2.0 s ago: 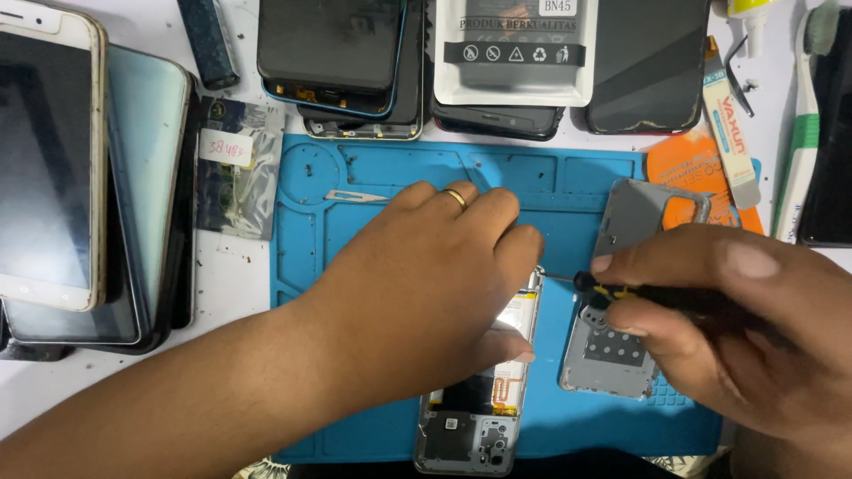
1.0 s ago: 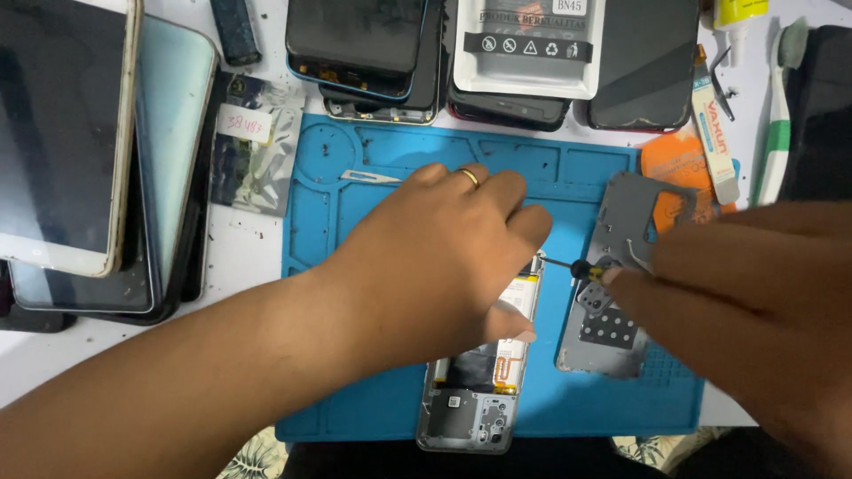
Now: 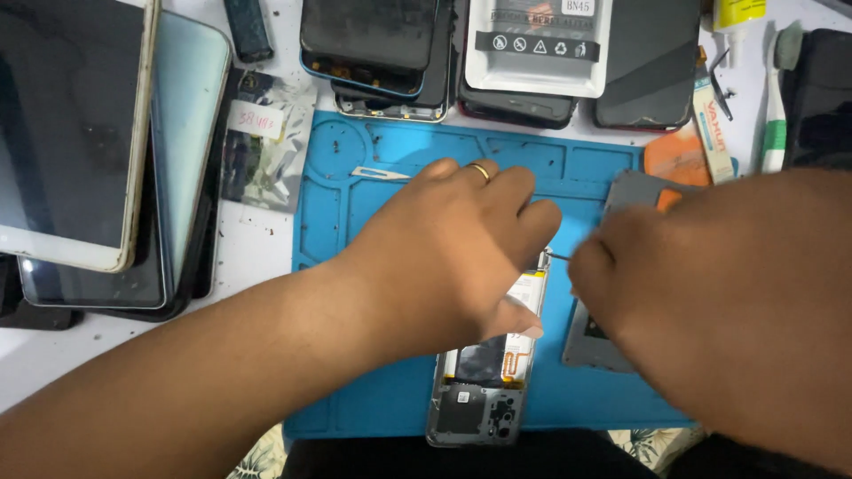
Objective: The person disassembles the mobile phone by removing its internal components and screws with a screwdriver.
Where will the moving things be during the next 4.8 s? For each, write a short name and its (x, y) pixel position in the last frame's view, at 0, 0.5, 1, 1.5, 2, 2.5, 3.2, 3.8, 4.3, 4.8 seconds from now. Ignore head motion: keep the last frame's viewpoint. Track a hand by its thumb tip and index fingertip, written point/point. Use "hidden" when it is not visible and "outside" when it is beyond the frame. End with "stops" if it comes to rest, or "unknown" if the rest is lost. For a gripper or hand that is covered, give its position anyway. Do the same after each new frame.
black and yellow screwdriver: (563, 258) (565, 259) (566, 252) (557, 255) (613, 253) (558, 257) (557, 254) (607, 289) (601, 273) (588, 267)
right hand: (705, 289)/(680, 302) (621, 309)/(653, 342) (708, 291)/(687, 305) (616, 293)/(657, 330) (582, 272)/(596, 222) (625, 290)/(650, 310) (648, 288)/(655, 323) (665, 312)/(625, 276) (667, 307)/(612, 260) (665, 281)/(673, 297)

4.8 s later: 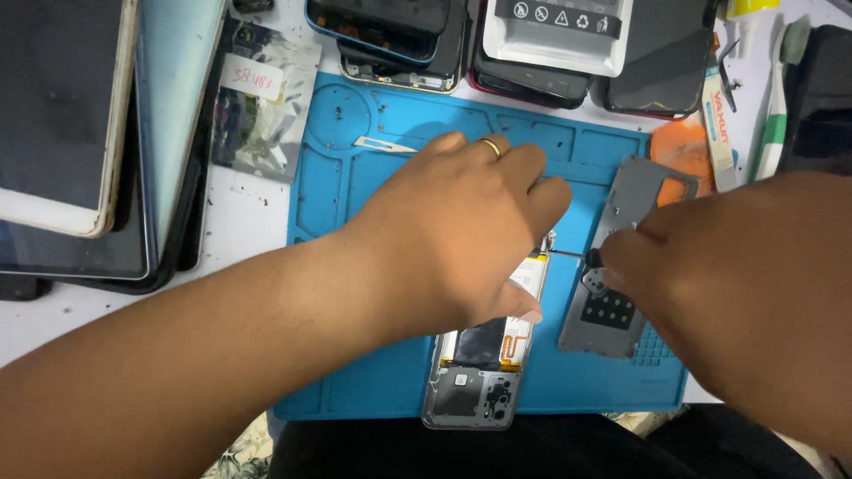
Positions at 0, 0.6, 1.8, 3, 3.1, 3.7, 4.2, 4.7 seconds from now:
black and yellow screwdriver: (594, 258) (571, 258) (685, 277) (687, 293) (697, 299) (668, 300) (720, 273) (727, 274)
left hand: (530, 316)/(520, 222) (530, 317)/(520, 229) (525, 317)/(530, 213) (520, 320)/(529, 213) (521, 319)/(531, 211) (525, 294)/(528, 224) (536, 253)/(540, 247) (544, 251)/(547, 248)
right hand: (671, 275)/(677, 291) (698, 295)/(692, 310) (644, 276)/(716, 259) (677, 302)/(674, 271) (663, 323)/outside (633, 308)/(759, 334) (687, 288)/(838, 268) (695, 309)/(813, 239)

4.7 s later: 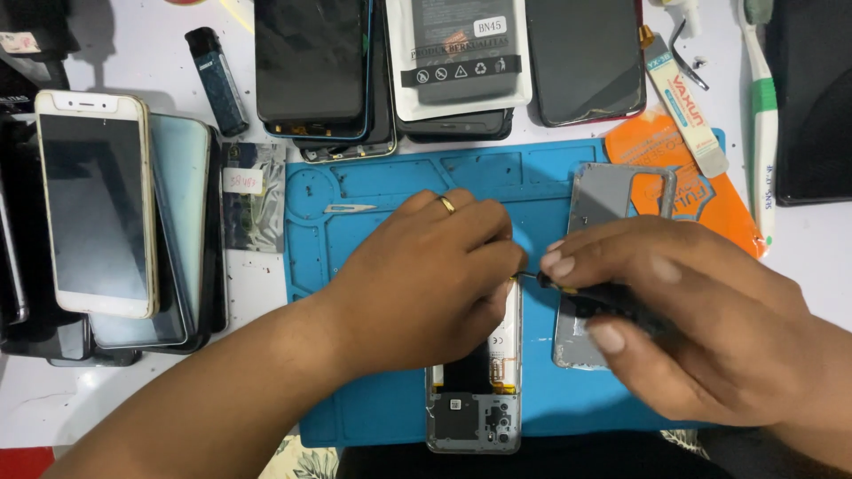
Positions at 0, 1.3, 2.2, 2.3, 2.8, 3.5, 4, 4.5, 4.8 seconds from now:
black and yellow screwdriver: (606, 294) (656, 220) (571, 281) (583, 291) (644, 259) (615, 217) (718, 216) (551, 274) (535, 276)
left hand: (497, 280)/(499, 277) (509, 267)/(499, 266) (532, 263)/(519, 230) (528, 263)/(507, 218) (514, 234)/(485, 161) (513, 247)/(495, 217) (488, 311)/(452, 252) (483, 318)/(451, 252) (483, 316)/(453, 249)
right hand: (608, 328)/(642, 257) (645, 249)/(701, 141) (563, 269)/(543, 213) (560, 283)/(549, 246) (605, 246)/(611, 245) (610, 234)/(594, 229) (718, 239)/(679, 157) (555, 292)/(583, 244) (539, 296)/(569, 254)

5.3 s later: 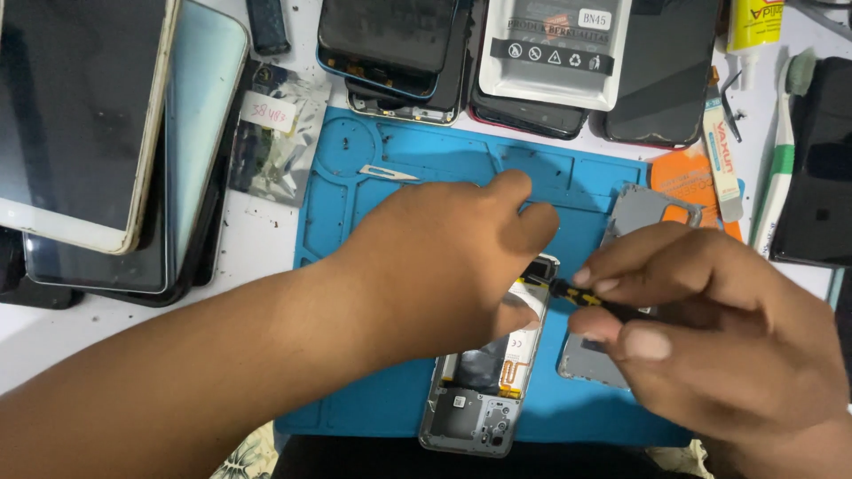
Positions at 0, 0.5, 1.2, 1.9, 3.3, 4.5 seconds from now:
black and yellow screwdriver: (619, 310) (604, 322) (569, 304) hidden (561, 282) hidden
left hand: (526, 326)/(516, 246) (524, 324)/(515, 254) (505, 347)/(502, 262) (510, 338)/(493, 265) (510, 322)/(502, 240) (498, 315)/(481, 261)
right hand: (630, 344)/(641, 315) (601, 354)/(636, 333) (579, 318)/(659, 353) (604, 337)/(631, 362) (564, 289)/(638, 323) (569, 314)/(617, 348)

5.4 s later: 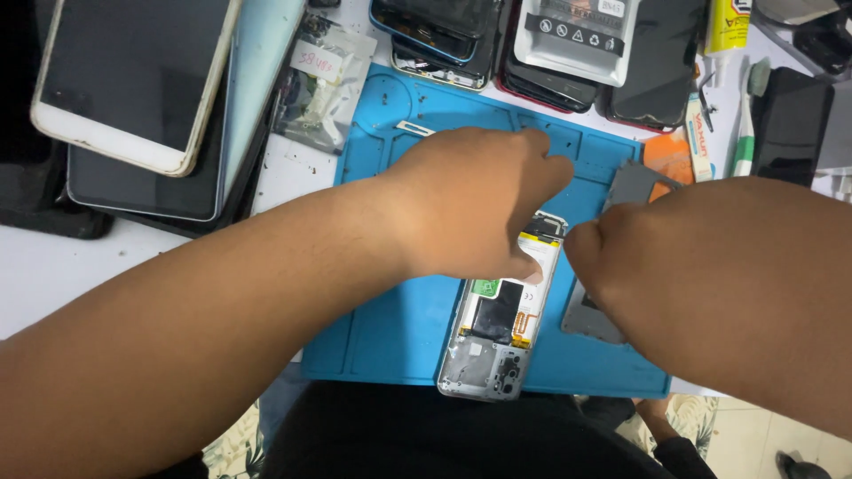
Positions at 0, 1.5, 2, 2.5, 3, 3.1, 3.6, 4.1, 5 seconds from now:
black and yellow screwdriver: hidden (616, 245) (589, 241) (588, 240) (586, 240) (585, 240) (713, 239) (683, 247) (635, 274)
left hand: (531, 276)/(518, 216) (531, 283)/(531, 202) (495, 281)/(491, 196) (493, 283)/(480, 202) (497, 277)/(481, 198) (497, 276)/(481, 196) (491, 280)/(476, 202) (495, 281)/(490, 194) (495, 287)/(495, 197)
right hand: (658, 278)/(655, 283) (599, 252)/(631, 247) (671, 252)/(647, 275) (626, 287)/(619, 292) (633, 265)/(652, 279) (644, 247)/(604, 236) (687, 240)/(710, 222) (680, 276)/(792, 204) (625, 311)/(650, 271)

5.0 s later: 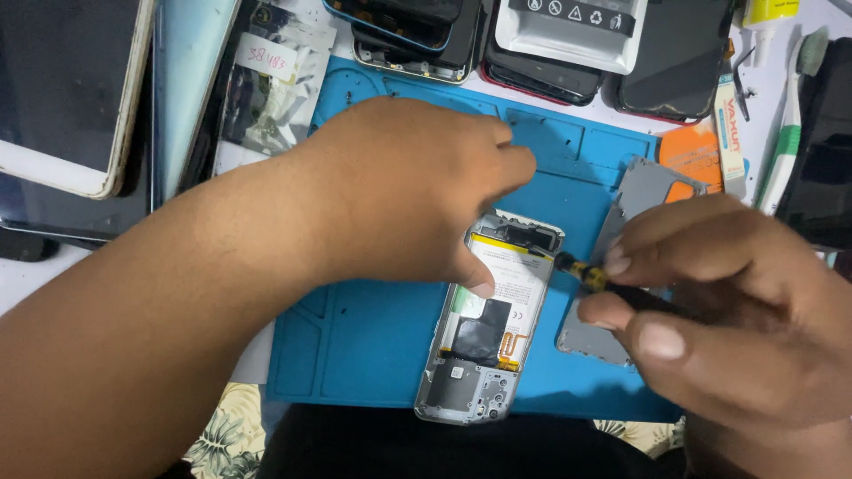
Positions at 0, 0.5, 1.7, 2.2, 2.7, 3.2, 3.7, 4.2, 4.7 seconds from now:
black and yellow screwdriver: (632, 294) (645, 281) (637, 311) (743, 239) (760, 206) (751, 203) stops
left hand: (482, 298)/(483, 202) (480, 294)/(477, 197) (478, 297)/(473, 206) (478, 205)/(490, 233) (512, 215)/(511, 256) (469, 204)/(502, 236) (474, 231)/(511, 253) (482, 225)/(514, 249) (436, 205)/(496, 227)
right hand: (619, 334)/(648, 293) (619, 294)/(705, 294) (630, 314)/(655, 321) (709, 254)/(815, 179) (794, 206)/(756, 166) (766, 194)/(738, 165) (771, 203)/(734, 172) (764, 203)/(731, 173) (761, 206)/(740, 167)

